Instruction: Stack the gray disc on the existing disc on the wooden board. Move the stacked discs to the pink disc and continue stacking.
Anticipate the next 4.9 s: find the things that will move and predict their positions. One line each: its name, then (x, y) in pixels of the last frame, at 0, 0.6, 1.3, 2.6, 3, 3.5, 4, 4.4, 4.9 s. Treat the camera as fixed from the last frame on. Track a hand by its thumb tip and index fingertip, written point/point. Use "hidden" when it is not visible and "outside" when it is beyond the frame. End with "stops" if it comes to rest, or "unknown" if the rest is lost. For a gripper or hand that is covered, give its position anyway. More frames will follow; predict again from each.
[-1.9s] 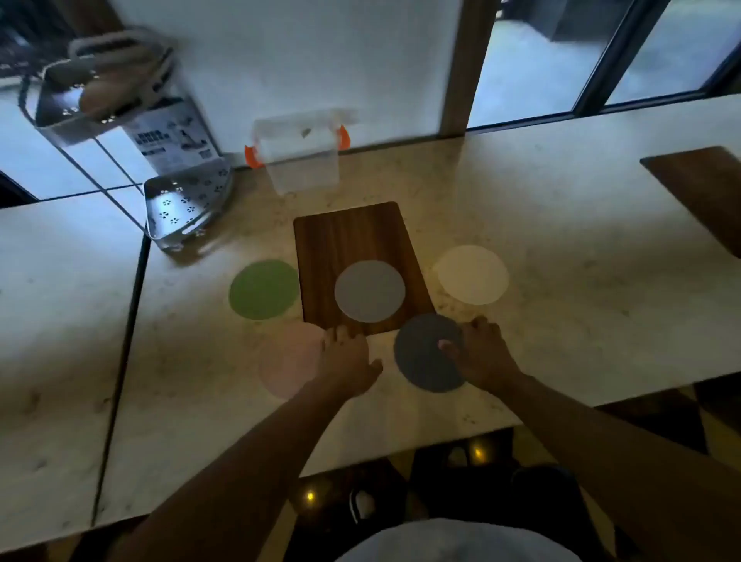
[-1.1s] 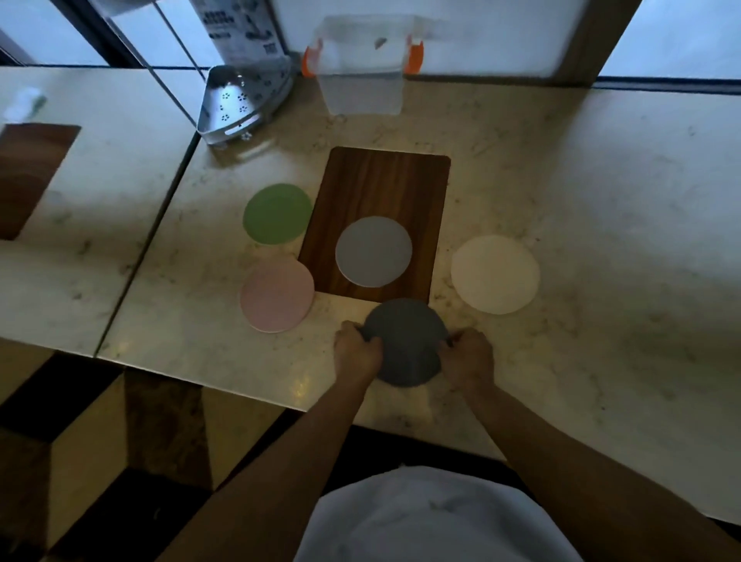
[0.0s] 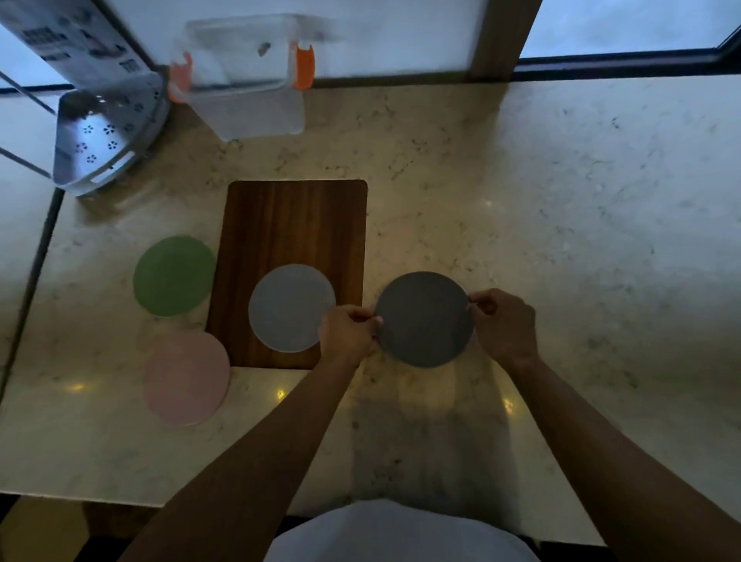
dark gray disc: (424, 319) (428, 318) (415, 322) (294, 306) (291, 307) (291, 307) (227, 334) (189, 374) (186, 379)
left hand: (381, 319)/(376, 316) (385, 315)/(381, 310) (371, 318)/(368, 313) (251, 306)/(252, 301) (245, 306)/(253, 304) (248, 305)/(245, 304) (176, 345)/(173, 337) (136, 389)/(134, 381) (132, 395)/(141, 387)
right hand: (472, 301)/(467, 300) (473, 300)/(470, 298) (454, 310)/(457, 308) (329, 286)/(338, 284) (326, 287)/(334, 285) (326, 290)/(332, 299) (259, 318)/(265, 316) (220, 352)/(229, 347) (214, 356)/(225, 357)

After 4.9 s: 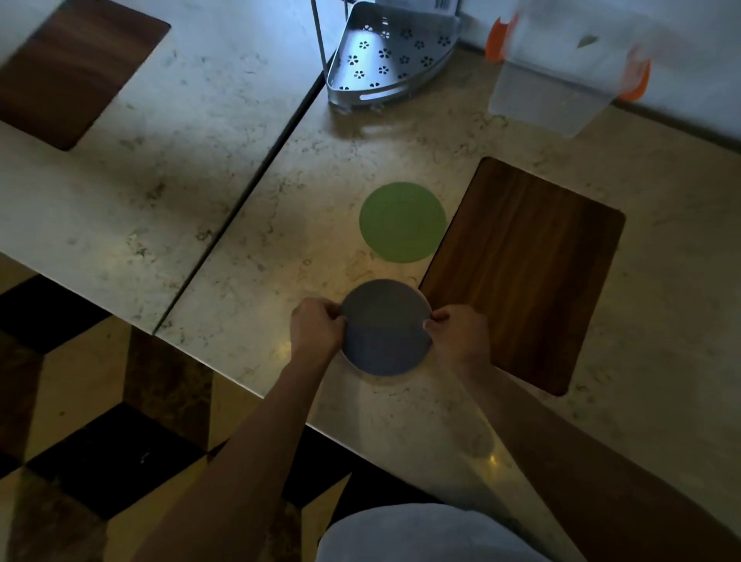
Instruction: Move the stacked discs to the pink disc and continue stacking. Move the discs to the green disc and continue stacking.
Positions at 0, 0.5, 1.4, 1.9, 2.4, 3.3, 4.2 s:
dark gray disc: (386, 327) (388, 325) (393, 293) (403, 226) (404, 216) (405, 213) (493, 156)
left hand: (341, 320)/(348, 316) (346, 317)/(350, 312) (355, 277)/(357, 268) (372, 207)/(374, 198) (375, 198)/(373, 192) (374, 194)/(375, 194) (464, 122)/(466, 122)
right hand: (427, 318)/(430, 323) (431, 315)/(432, 318) (431, 292)/(433, 292) (444, 231)/(440, 235) (446, 222)/(449, 223) (446, 223)/(439, 231) (535, 160)/(533, 172)

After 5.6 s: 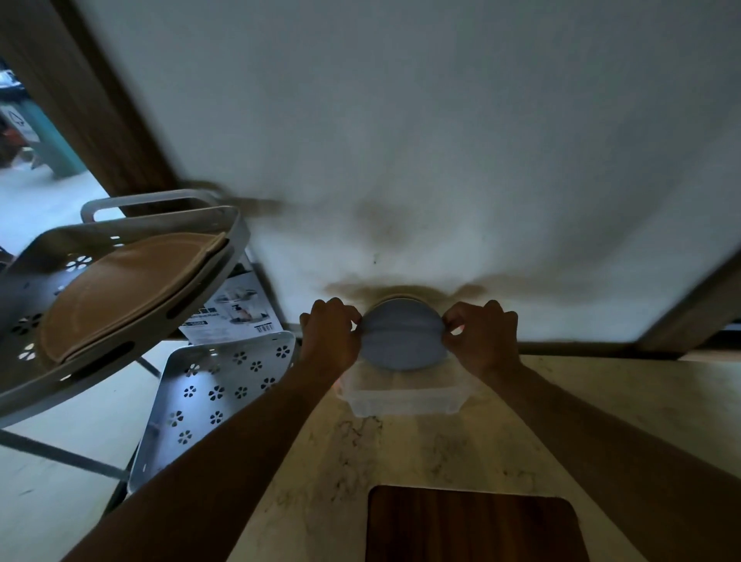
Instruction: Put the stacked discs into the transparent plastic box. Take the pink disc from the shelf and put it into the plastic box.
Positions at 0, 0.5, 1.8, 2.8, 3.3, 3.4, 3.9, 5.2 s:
pink lettered disc with hanging tab: (125, 292) (125, 292) (125, 292) (125, 292) (141, 277) (146, 275) (120, 268) (421, 344)
left hand: (351, 329)/(360, 323) (356, 322)/(354, 316) outside/(325, 479) outside (78, 346)/(105, 331) (74, 343)/(106, 335) (33, 339)/(50, 330) (315, 331)/(335, 314)
right hand: (447, 331)/(444, 324) (443, 320)/(446, 318) outside/(553, 464) (75, 454)/(201, 362) (123, 273)/(191, 325) (132, 278)/(191, 321) (83, 244)/(97, 272) (569, 281)/(522, 269)

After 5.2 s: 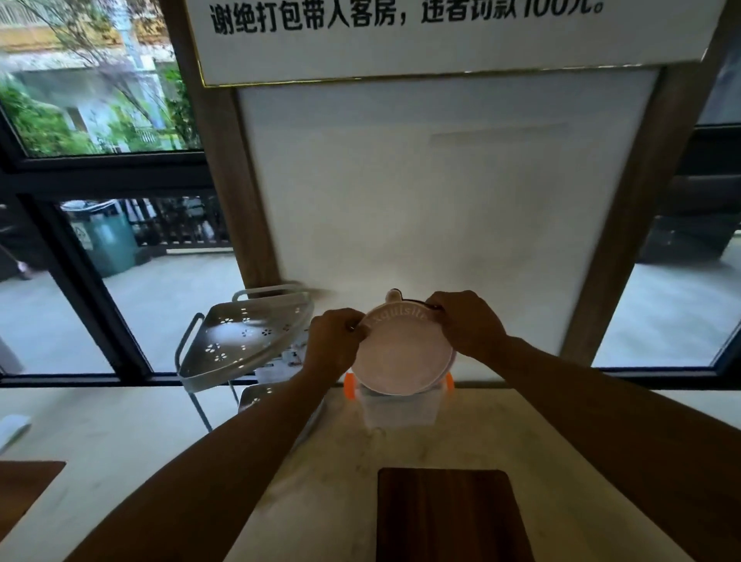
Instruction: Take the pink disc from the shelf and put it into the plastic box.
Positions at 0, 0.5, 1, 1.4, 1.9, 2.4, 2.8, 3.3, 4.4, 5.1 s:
pink lettered disc with hanging tab: (402, 348) (397, 346) (397, 367) (397, 373) (400, 371) (398, 374) (399, 375) (398, 365) stops
left hand: (365, 327)/(370, 323) (366, 330)/(373, 329) (370, 352)/(375, 349) (372, 356)/(377, 352) (372, 353)/(376, 351) (371, 356)/(373, 354) (380, 364)/(377, 351) (374, 351)/(378, 344) (378, 355)/(377, 350) (378, 357)/(379, 354)
right hand: (440, 309)/(429, 307) (421, 327)/(423, 328) (418, 349)/(419, 347) (418, 353)/(419, 348) (418, 350)/(418, 345) (415, 356)/(414, 347) (414, 359)/(411, 346) (413, 352)/(412, 342) (414, 355)/(414, 347) (414, 358)/(412, 349)

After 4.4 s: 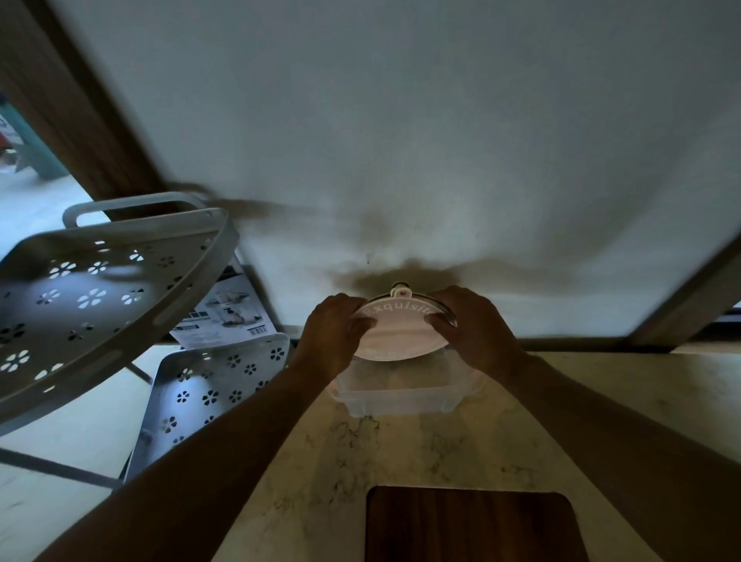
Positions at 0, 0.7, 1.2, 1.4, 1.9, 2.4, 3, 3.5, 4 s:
left hand: (368, 315)/(366, 305) (368, 317)/(370, 310) (365, 315)/(367, 309) (368, 320)/(368, 309) (367, 313)/(369, 305) (363, 311)/(365, 295) (376, 310)/(379, 295) (378, 314)/(377, 297) (372, 319)/(365, 293)
right hand: (430, 315)/(430, 300) (429, 320)/(426, 303) (426, 323)/(421, 306) (428, 326)/(424, 307) (428, 317)/(426, 303) (426, 315)/(424, 297) (440, 314)/(441, 296) (441, 313)/(443, 292) (438, 334)/(449, 287)

